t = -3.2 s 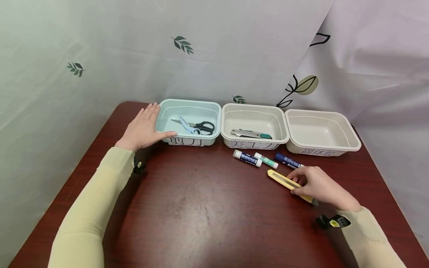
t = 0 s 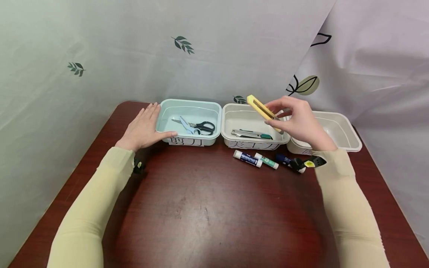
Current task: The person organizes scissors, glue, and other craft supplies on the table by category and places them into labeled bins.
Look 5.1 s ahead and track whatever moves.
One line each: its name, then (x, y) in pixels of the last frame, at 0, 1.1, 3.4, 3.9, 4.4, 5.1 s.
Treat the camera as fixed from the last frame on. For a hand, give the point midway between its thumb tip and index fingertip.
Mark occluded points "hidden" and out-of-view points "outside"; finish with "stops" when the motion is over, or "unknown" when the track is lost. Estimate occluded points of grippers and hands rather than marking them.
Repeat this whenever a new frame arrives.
yellow utility knife: (265, 113) (259, 112) (252, 125) stops
right hand: (264, 115) (258, 113) (256, 113) (255, 122) (253, 138) (246, 161)

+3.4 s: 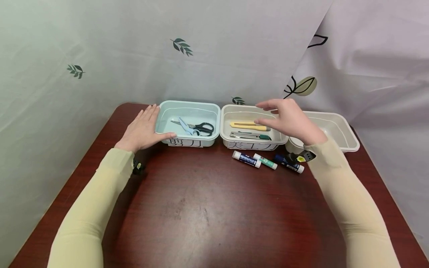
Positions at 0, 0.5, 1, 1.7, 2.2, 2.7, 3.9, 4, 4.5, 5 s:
blue glue stick with white cap: (247, 159) (247, 159) (247, 159) (247, 159) (247, 159) (245, 161) (253, 151) (257, 147) (282, 127) (301, 117)
right hand: (254, 114) (254, 122) (252, 139) (244, 161) (242, 163) (242, 162) (252, 152) (256, 148) (283, 129) (303, 119)

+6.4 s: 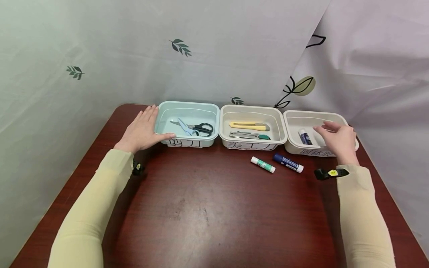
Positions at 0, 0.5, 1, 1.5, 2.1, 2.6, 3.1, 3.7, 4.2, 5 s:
right hand: (319, 123) (320, 118) (314, 119) (308, 121) (299, 132) (292, 147) (288, 159) (288, 163) stops

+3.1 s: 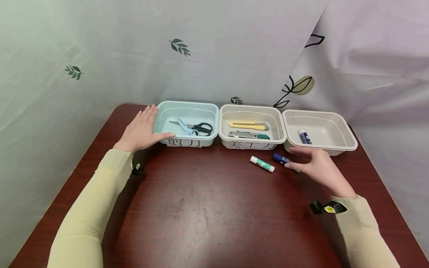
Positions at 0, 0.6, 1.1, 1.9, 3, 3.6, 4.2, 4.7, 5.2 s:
dark blue glue stick with blue cap: (287, 162) (287, 162) (287, 161) (287, 161) (290, 158) (291, 154) (296, 144) (307, 130) (317, 122)
right hand: (287, 158) (287, 162) (288, 163) (287, 164) (290, 161) (290, 157) (297, 147) (309, 134) (318, 127)

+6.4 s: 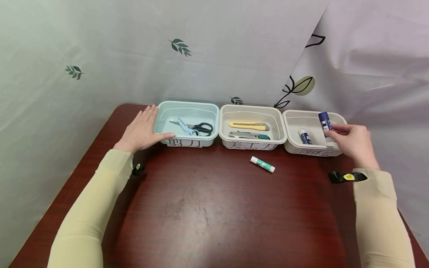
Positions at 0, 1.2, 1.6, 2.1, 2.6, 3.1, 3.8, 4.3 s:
dark blue glue stick with blue cap: (326, 125) (322, 137) stops
right hand: (329, 127) (329, 127) (322, 124) (305, 128) (277, 150) (267, 161) (263, 166) (263, 167)

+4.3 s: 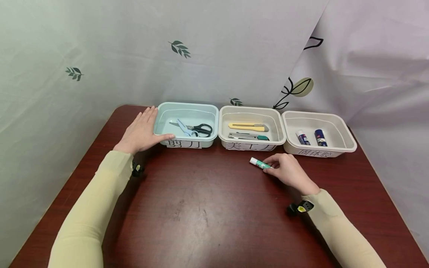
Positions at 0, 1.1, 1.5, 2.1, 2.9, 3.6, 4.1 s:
green and white glue stick: (262, 165) (270, 155) (280, 146) (295, 136) (309, 120) (297, 138) (297, 138)
right hand: (263, 168) (272, 159) (282, 151) (297, 141) (312, 124) stops

